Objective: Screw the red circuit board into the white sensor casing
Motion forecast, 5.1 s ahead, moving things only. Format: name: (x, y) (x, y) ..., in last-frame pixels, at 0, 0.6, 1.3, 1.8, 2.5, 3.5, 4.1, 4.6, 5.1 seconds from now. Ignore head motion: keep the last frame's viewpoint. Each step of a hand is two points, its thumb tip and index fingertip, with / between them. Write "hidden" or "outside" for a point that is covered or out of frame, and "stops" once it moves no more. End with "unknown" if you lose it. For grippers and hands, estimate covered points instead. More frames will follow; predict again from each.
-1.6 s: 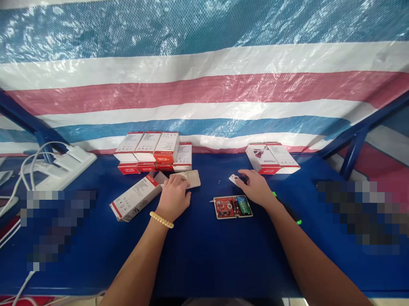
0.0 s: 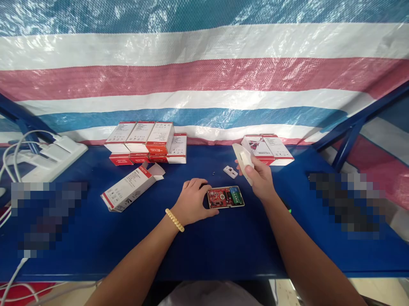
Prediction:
white sensor cover: (243, 162) (215, 181) (208, 186) (210, 185) (210, 187) (207, 183) (214, 173) (215, 171) (211, 151)
red circuit board in white base: (226, 197) (202, 185) (199, 186) (200, 185) (199, 187) (196, 184) (207, 187) (204, 188) (194, 190)
left hand: (219, 214)/(214, 188) (210, 201)/(202, 174) (210, 202)/(203, 173) (210, 203)/(203, 174) (209, 204)/(203, 175) (205, 191)/(197, 173) (198, 181)/(199, 171) (197, 195)/(196, 173) (185, 193)/(189, 175)
right hand: (245, 164)/(237, 158) (213, 197)/(209, 172) (207, 201)/(202, 176) (204, 205)/(202, 174) (205, 211)/(204, 178) (206, 202)/(204, 172) (220, 173)/(208, 172) (220, 171)/(212, 172) (216, 143)/(219, 153)

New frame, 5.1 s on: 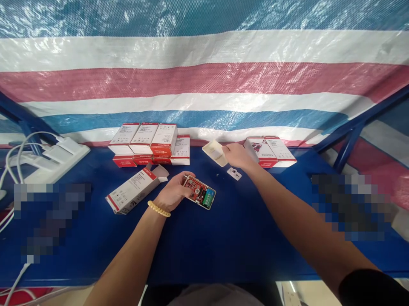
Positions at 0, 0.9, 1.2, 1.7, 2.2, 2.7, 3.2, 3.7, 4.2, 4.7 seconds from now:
red circuit board in white base: (199, 192) (206, 193) (220, 195) (215, 196) (216, 196) (221, 194) stops
green and black screwdriver: (273, 191) (273, 191) (273, 191) (273, 191) (273, 191) (273, 191) (279, 191) (317, 204) (344, 192) (248, 204)
left hand: (190, 195)/(194, 177) (201, 188)/(199, 183) (215, 190)/(212, 186) (211, 209)/(213, 188) (214, 209)/(216, 192) (215, 210)/(215, 189) (213, 195)/(216, 195) (215, 193)/(216, 196) (217, 194)/(217, 198) (211, 184)/(208, 183)
right hand: (220, 145)/(223, 154) (217, 174)/(217, 178) (226, 176)/(226, 180) (215, 188)/(213, 192) (214, 191)/(211, 195) (234, 181)/(230, 180) (275, 192)/(279, 193) (315, 206)/(311, 208) (334, 195)/(336, 195) (249, 206)/(252, 205)

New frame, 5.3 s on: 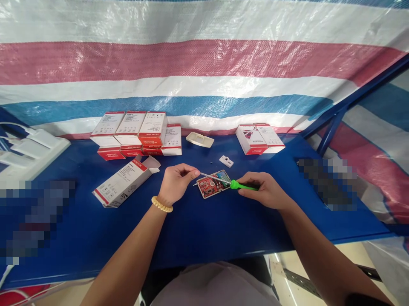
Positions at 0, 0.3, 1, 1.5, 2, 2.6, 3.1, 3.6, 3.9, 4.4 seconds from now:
green and black screwdriver: (236, 185) (238, 180) (247, 154) (243, 150) (226, 163) (213, 158) (215, 162) (224, 163) stops
tiny screw: (199, 173) (199, 171) (210, 177) hidden hidden hidden hidden hidden hidden hidden
left hand: (201, 171)/(198, 173) (201, 169)/(197, 173) (214, 180)/(211, 177) (209, 180)/(213, 170) (209, 183)/(213, 180) (199, 186)/(208, 186) (204, 188)/(209, 185) (210, 185)/(211, 182) (213, 196)/(213, 178) (211, 194)/(209, 183)
right hand: (239, 191)/(237, 187) (249, 185)/(241, 176) (252, 138)/(255, 138) (237, 137)/(248, 129) (214, 162)/(216, 145) (204, 154)/(203, 139) (208, 162)/(206, 147) (211, 160)/(213, 150) (214, 155)/(213, 144) (207, 147)/(215, 148)

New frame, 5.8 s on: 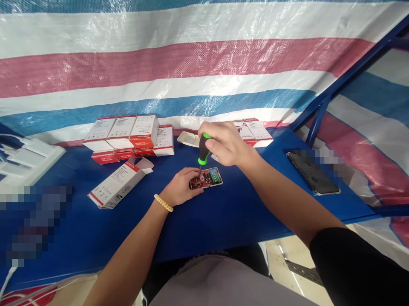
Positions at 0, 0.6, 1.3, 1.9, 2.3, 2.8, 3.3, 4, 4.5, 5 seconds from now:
right hand: (202, 138)/(200, 144) (208, 145)/(199, 136) (198, 152)/(199, 140) (192, 154)/(199, 143) (203, 145)/(186, 141) (201, 151)/(191, 139) (200, 148)/(192, 140) (197, 153)/(195, 135) (197, 161)/(191, 146) (196, 162)/(192, 144)

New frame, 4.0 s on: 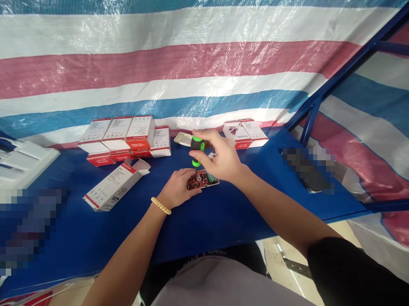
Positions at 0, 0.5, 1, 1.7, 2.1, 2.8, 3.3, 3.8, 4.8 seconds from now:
white sensor cover: (184, 139) (184, 139) (184, 139) (184, 139) (184, 139) (184, 139) (184, 139) (184, 139) (196, 177)
red circuit board in white base: (203, 179) (202, 179) (201, 181) (202, 180) (200, 179) (198, 178) (198, 175) (189, 180) (189, 180)
green and black screwdriver: (197, 156) (195, 160) (196, 159) (199, 155) (197, 155) (256, 168) (241, 165) stops
left hand: (200, 189)/(198, 175) (200, 189)/(197, 177) (200, 190)/(198, 177) (200, 192)/(198, 173) (200, 191)/(198, 174) (198, 190)/(196, 180) (197, 190)/(195, 170) (186, 175)/(185, 161) (194, 185)/(193, 164)
right hand: (192, 153)/(190, 136) (193, 161)/(186, 146) (192, 162)/(188, 145) (195, 157)/(192, 134) (194, 157)/(194, 139) (260, 175)/(277, 174) (241, 169)/(245, 163) (201, 150)/(199, 140) (203, 175)/(201, 168)

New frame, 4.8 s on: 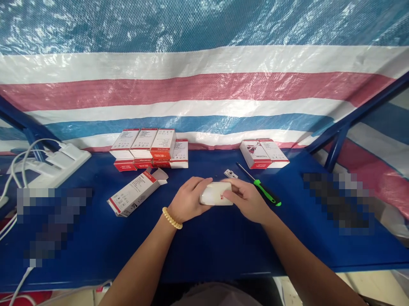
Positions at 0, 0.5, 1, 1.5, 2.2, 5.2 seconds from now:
left hand: (211, 202)/(213, 180) (207, 213)/(200, 168) (207, 205)/(199, 167) (212, 204)/(204, 169) (205, 203)/(205, 185) (204, 201)/(203, 183)
right hand: (223, 193)/(220, 184) (221, 199)/(218, 178) (225, 204)/(220, 181) (224, 206)/(219, 182) (220, 203)/(216, 181) unknown

